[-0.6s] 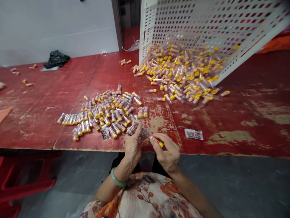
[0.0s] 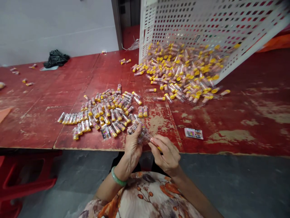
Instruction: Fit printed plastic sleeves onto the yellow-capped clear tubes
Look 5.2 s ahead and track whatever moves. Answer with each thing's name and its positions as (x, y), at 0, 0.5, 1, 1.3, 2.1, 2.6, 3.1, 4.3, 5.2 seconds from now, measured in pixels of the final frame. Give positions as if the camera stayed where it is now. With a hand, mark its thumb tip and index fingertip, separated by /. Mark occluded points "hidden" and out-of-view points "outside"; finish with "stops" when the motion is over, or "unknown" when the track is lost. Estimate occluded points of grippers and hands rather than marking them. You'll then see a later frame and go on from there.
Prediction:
stack of printed plastic sleeves: (135, 128) (136, 130) (137, 129) (136, 130) (136, 130) (136, 132) (136, 135) (130, 131) (135, 133)
yellow-capped clear tube: (154, 142) (156, 141) (155, 140) (157, 140) (153, 139) (146, 134) (145, 128) (142, 121) (142, 121)
left hand: (141, 125)/(141, 127) (141, 125)/(142, 127) (143, 125)/(142, 127) (142, 125)/(140, 124) (144, 128)/(142, 129) (143, 128)/(141, 129) (145, 131)/(144, 132) (135, 128)/(135, 129) (143, 132)/(141, 131)
right hand: (152, 145)/(152, 139) (152, 142)/(152, 138) (151, 142)/(151, 137) (156, 140)/(156, 137) (150, 142)/(153, 137) (153, 141)/(150, 137) (152, 140)/(150, 136) (167, 99)/(164, 97) (146, 136)/(147, 138)

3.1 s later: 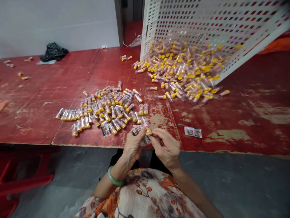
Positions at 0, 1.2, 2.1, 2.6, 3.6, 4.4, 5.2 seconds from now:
stack of printed plastic sleeves: (137, 132) (131, 128) (136, 130) (134, 130) (136, 132) stops
yellow-capped clear tube: (146, 125) (143, 119) stops
yellow-capped clear tube: hidden hidden (153, 140) (157, 141) (158, 140) (158, 143) (155, 141)
left hand: (147, 128)/(145, 129) (136, 126)/(136, 126) (145, 129)/(142, 129) (139, 125)/(137, 126) (140, 126)/(139, 127) (141, 126)/(140, 129) (145, 129)/(143, 130)
right hand: (153, 137)/(152, 134) (168, 97)/(165, 95) (147, 133)/(148, 135) (157, 143)/(156, 138) (158, 141)/(159, 137) (155, 146)/(154, 144) (153, 147)/(152, 145)

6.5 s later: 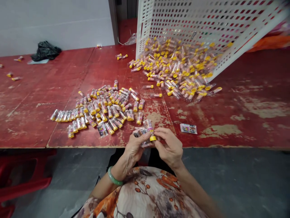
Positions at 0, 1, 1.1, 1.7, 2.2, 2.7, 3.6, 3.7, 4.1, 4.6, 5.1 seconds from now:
stack of printed plastic sleeves: (140, 133) (143, 138) (142, 137) (142, 139) (143, 140) (139, 140) (132, 137) (129, 134) (124, 126) (131, 124) (134, 127)
yellow-capped clear tube: (150, 131) (153, 134) (152, 134) (153, 136) (153, 137) (148, 138) (144, 122) (138, 113) hidden hidden hidden
yellow-capped clear tube: (157, 95) (157, 95) (157, 95) (157, 95) (157, 95) (157, 95) (157, 95) (157, 95) (158, 107) (160, 128) (153, 128)
left hand: (151, 133)/(149, 131) (152, 136)/(151, 136) (152, 136)/(150, 135) (153, 139)/(151, 136) (155, 142)/(153, 138) (149, 140)/(149, 138) (135, 126)/(139, 130) (129, 126)/(133, 127) (130, 123)/(132, 122) (140, 124)/(135, 121) (142, 126)/(139, 123)
right hand: (157, 138)/(155, 134) (152, 144)/(152, 123) (152, 144)/(152, 125) (154, 145)/(155, 126) (154, 146)/(156, 130) (149, 147)/(149, 129) (143, 129)/(143, 114) (136, 116)/(135, 104) (144, 97)/(143, 95) (159, 126)/(158, 124) (148, 130)/(154, 127)

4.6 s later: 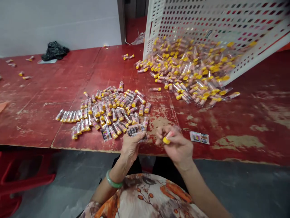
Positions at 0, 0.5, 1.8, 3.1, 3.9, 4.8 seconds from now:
stack of printed plastic sleeves: (136, 130) (140, 134) (140, 138) (148, 141) (164, 138) (168, 148)
yellow-capped clear tube: (169, 137) (161, 136) (159, 149) (163, 152) (184, 155) (195, 173)
left hand: (146, 131)/(141, 127) (149, 133)/(145, 129) (148, 131)/(146, 130) (153, 132)/(154, 133) (175, 143)/(171, 138) (185, 157)/(175, 146)
right hand: (168, 135)/(167, 132) (154, 138)/(161, 135) (159, 153)/(159, 145) (161, 155)/(163, 148) (177, 162)/(180, 160) (188, 176)/(197, 174)

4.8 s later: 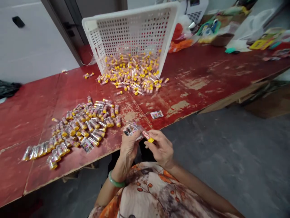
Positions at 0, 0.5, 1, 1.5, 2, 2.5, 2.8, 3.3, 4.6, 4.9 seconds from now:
stack of printed plastic sleeves: (131, 130) (131, 119) (123, 120) (115, 120) (106, 125) (125, 133) (118, 130) (118, 129) (114, 130) (117, 132)
yellow-capped clear tube: (147, 136) (142, 122) (147, 113) (142, 118) (142, 121) (142, 125) (142, 128) (141, 131) (131, 131) (130, 130)
printed plastic sleeve: hidden hidden hidden hidden (125, 129) (129, 131) (128, 128) (128, 129) (121, 124) (123, 126)
left hand: (140, 130)/(136, 127) (142, 120)/(137, 120) unknown
right hand: (148, 142)/(149, 136) (145, 131)/(144, 126) (147, 112)/(147, 112) (145, 117)/(144, 117) (132, 129)/(130, 128) (133, 130)/(133, 132) (132, 126)/(131, 125) (132, 128)/(135, 130) (132, 136)/(130, 127) (130, 134)/(128, 127)

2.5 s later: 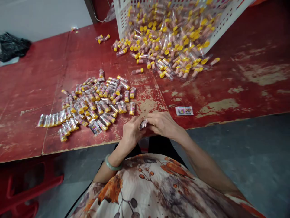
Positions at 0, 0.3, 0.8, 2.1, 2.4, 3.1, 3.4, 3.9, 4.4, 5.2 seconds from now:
stack of printed plastic sleeves: (138, 124) (132, 121) (133, 120) (128, 124) (132, 127) (134, 129) (130, 131) (119, 135) (81, 140) (97, 132)
yellow-capped clear tube: (165, 123) (164, 127) (162, 131) (152, 132) (152, 131) (148, 127) (143, 128) (129, 129) hidden hidden
printed plastic sleeve: (144, 124) (145, 121) (146, 123) (139, 118) (141, 121) (145, 124) (141, 126) (128, 127) hidden hidden
left hand: (143, 127)/(145, 124) (143, 121)/(142, 121) (145, 122)/(139, 121) (143, 123)/(137, 125) (148, 128)/(141, 125) (152, 134)/(146, 133) (146, 135)/(141, 136) (130, 136)/(129, 137) (91, 135)/(90, 138) (104, 129)/(106, 127)
right hand: (149, 124)/(149, 126) (152, 121)/(150, 119) (151, 124)/(153, 127) (151, 136)/(153, 128) (149, 134)/(150, 127) (155, 135)/(151, 134) (150, 136)/(146, 135) (136, 136)/(132, 138) (143, 100)/(142, 101) (150, 108)/(148, 113)

